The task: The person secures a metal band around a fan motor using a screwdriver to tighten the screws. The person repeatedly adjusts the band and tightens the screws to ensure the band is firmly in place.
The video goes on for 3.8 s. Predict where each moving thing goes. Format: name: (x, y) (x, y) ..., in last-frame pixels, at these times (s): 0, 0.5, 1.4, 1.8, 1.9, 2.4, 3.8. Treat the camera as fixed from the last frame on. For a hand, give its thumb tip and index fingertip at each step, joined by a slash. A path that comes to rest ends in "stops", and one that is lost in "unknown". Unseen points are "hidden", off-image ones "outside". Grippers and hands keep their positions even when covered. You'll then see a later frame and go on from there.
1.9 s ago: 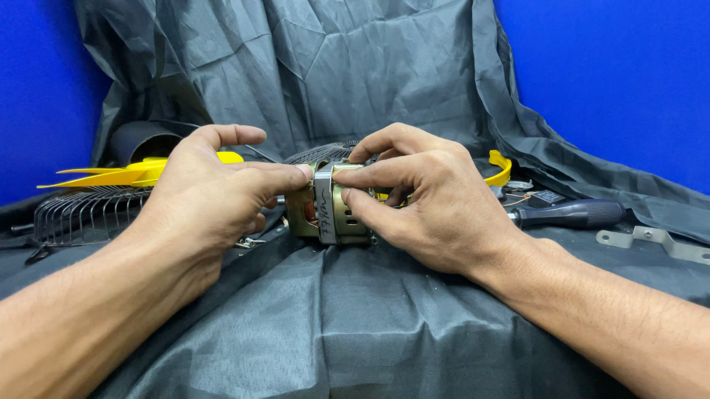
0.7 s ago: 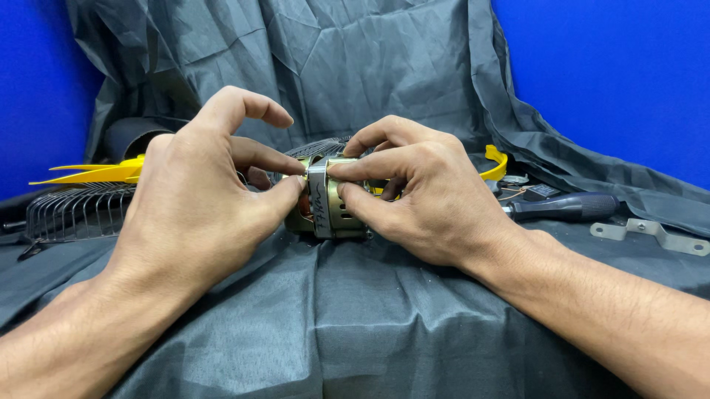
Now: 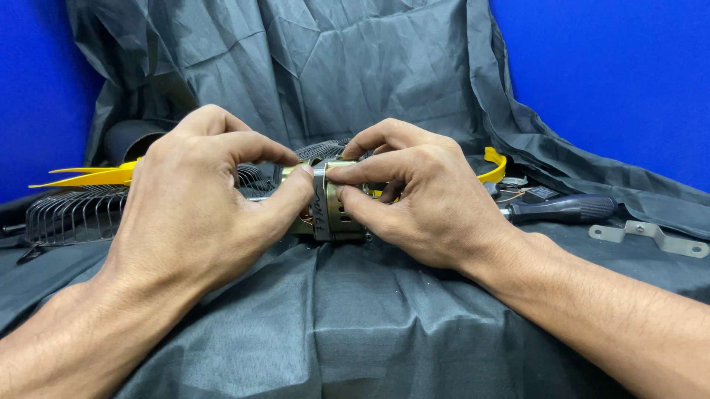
left hand: (303, 178)/(283, 162) (302, 180)/(274, 177) (314, 173)/(283, 172) (308, 173)/(278, 175) (314, 175)/(284, 163) (313, 176)/(284, 172) (309, 177)/(285, 155)

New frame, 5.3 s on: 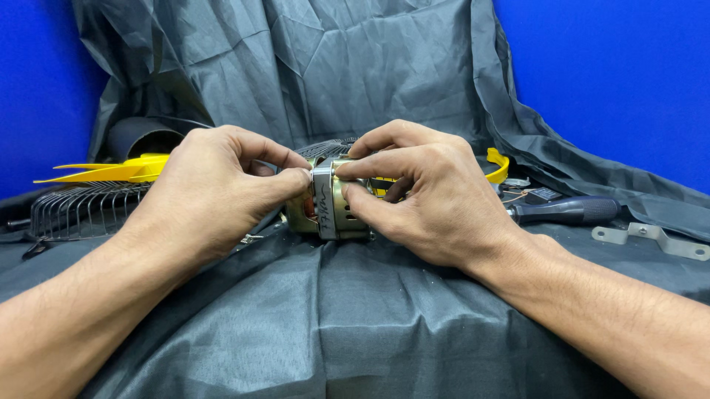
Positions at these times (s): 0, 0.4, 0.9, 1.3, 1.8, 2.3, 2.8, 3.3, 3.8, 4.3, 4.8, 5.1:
black-handled screwdriver: (527, 213) (527, 213) (527, 213) (527, 213) (527, 213) (527, 213) (525, 217) (508, 173) (475, 191) (457, 185) (460, 185) (454, 185)
left hand: (303, 179)/(293, 177) (301, 180)/(295, 167) (301, 183)/(292, 169) (307, 192)/(303, 170) (301, 182)/(293, 164) (300, 178)/(291, 171) (303, 171)/(292, 162) (304, 180)/(295, 173) (303, 180)/(297, 172) (299, 180)/(288, 176) (297, 180)/(296, 178) (303, 179)/(300, 183)
right hand: (349, 193)/(338, 170) (346, 191)/(337, 169) (349, 195)/(335, 169) (350, 194)/(333, 172) (349, 194)/(330, 170) (371, 177)/(358, 157) (516, 226)/(506, 210) (504, 182)/(499, 157) (468, 211)/(454, 174) (451, 208)/(433, 171) (452, 205)/(440, 172) (451, 208)/(432, 169)

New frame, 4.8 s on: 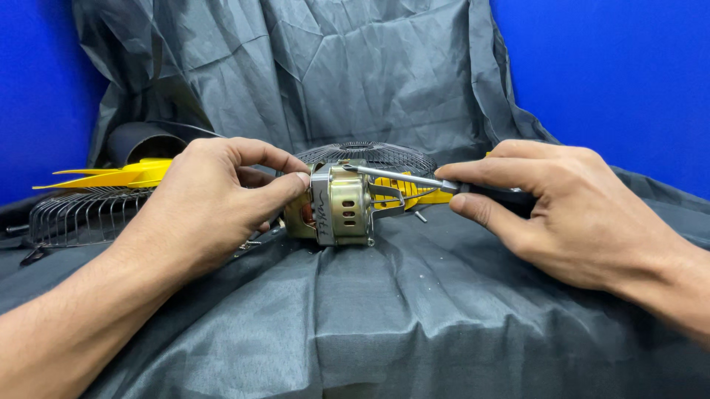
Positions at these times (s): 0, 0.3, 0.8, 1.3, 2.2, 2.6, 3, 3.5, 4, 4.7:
right hand: (455, 208)/(443, 176) (454, 211)/(435, 173) (451, 209)/(428, 173) (454, 208)/(441, 167) (463, 211)/(466, 171) (462, 215)/(466, 172) (460, 213)/(464, 175) (464, 207)/(475, 200) (463, 212)/(468, 173) (458, 199)/(467, 197)

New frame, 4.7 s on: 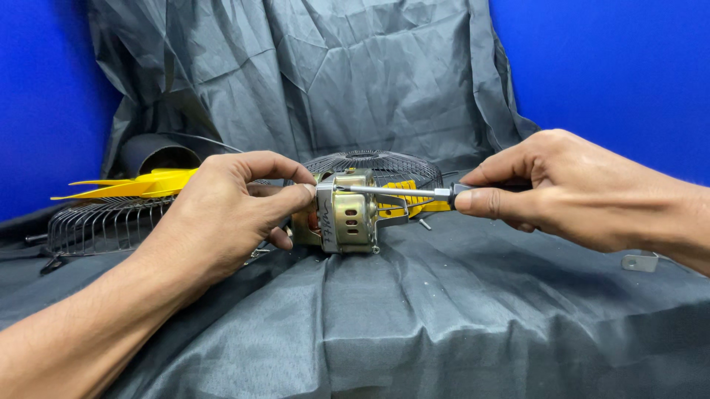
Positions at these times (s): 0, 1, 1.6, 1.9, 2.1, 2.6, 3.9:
black-handled screwdriver: (456, 196) (483, 199) (529, 228) stops
left hand: (317, 187)/(314, 194) (307, 193)/(301, 182) (303, 191)/(300, 181) (295, 239)/(297, 168) (302, 252)/(303, 163) (301, 215)/(294, 149) (236, 200)/(242, 197)
right hand: (460, 206)/(469, 203) (477, 213)/(499, 201) (431, 207)/(442, 157) (364, 263)/(352, 155) (359, 253)/(350, 163) (356, 203)/(350, 176) (361, 230)/(369, 172)

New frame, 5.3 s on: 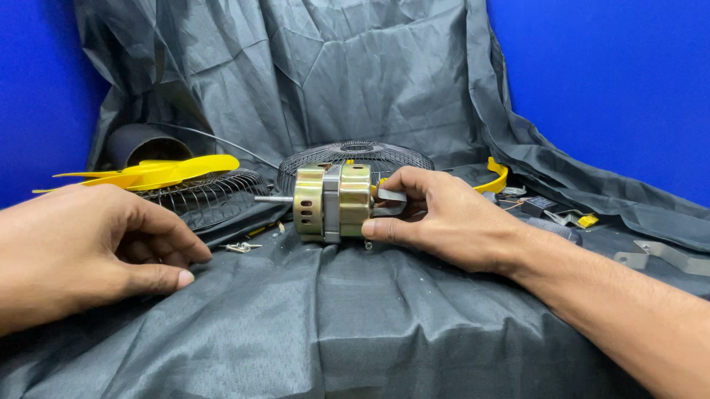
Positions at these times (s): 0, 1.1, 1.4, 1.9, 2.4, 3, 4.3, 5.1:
brass-colored fan motor with metal band: (333, 203) (316, 203) stops
long silver screw: (427, 218) (427, 218) (421, 205) (411, 182) (398, 154) (357, 161) hidden (341, 184)
left hand: (192, 282)/(195, 262) (334, 133)/(328, 134) (343, 158)/(340, 163) (344, 237)/(351, 168) (336, 233)/(336, 156) (308, 227)/(334, 162) (337, 218)/(337, 162) (328, 227)/(333, 164)
right hand: (369, 229)/(370, 202) (426, 215)/(428, 194) (428, 212)/(439, 204) (410, 220)/(429, 215) (402, 137)/(394, 142) (366, 161)/(361, 157) (355, 187)/(350, 171) (355, 172)/(351, 164)

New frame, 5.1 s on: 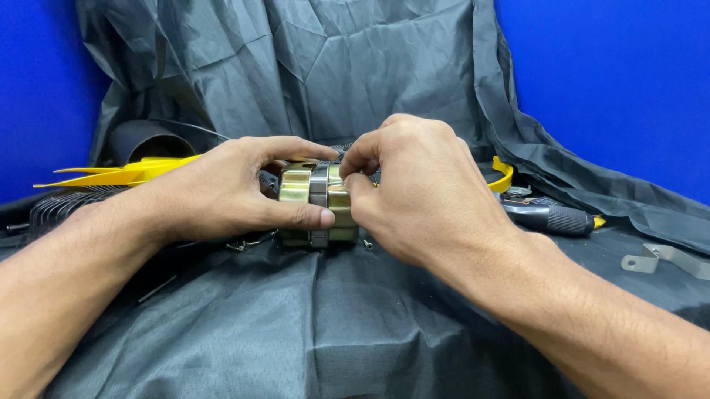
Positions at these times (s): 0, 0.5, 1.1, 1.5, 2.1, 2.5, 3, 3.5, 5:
long silver screw: (338, 183) (338, 184) (337, 184) (336, 180) (360, 152) hidden hidden hidden hidden
left hand: (326, 227)/(332, 162) (329, 229)/(335, 163) (313, 234)/(314, 129) (298, 224)/(303, 133) (300, 229)/(301, 128) (291, 223)/(308, 152) (289, 222)/(303, 156) (288, 222)/(303, 152) (301, 241)/(310, 141)
right hand: (354, 171)/(349, 163) (365, 175)/(354, 165) (366, 174)/(352, 169) (365, 168)/(349, 163) (367, 172)/(359, 163) (347, 171)/(350, 166) (344, 166)/(342, 162) (354, 164)/(349, 164) (346, 236)/(336, 148)

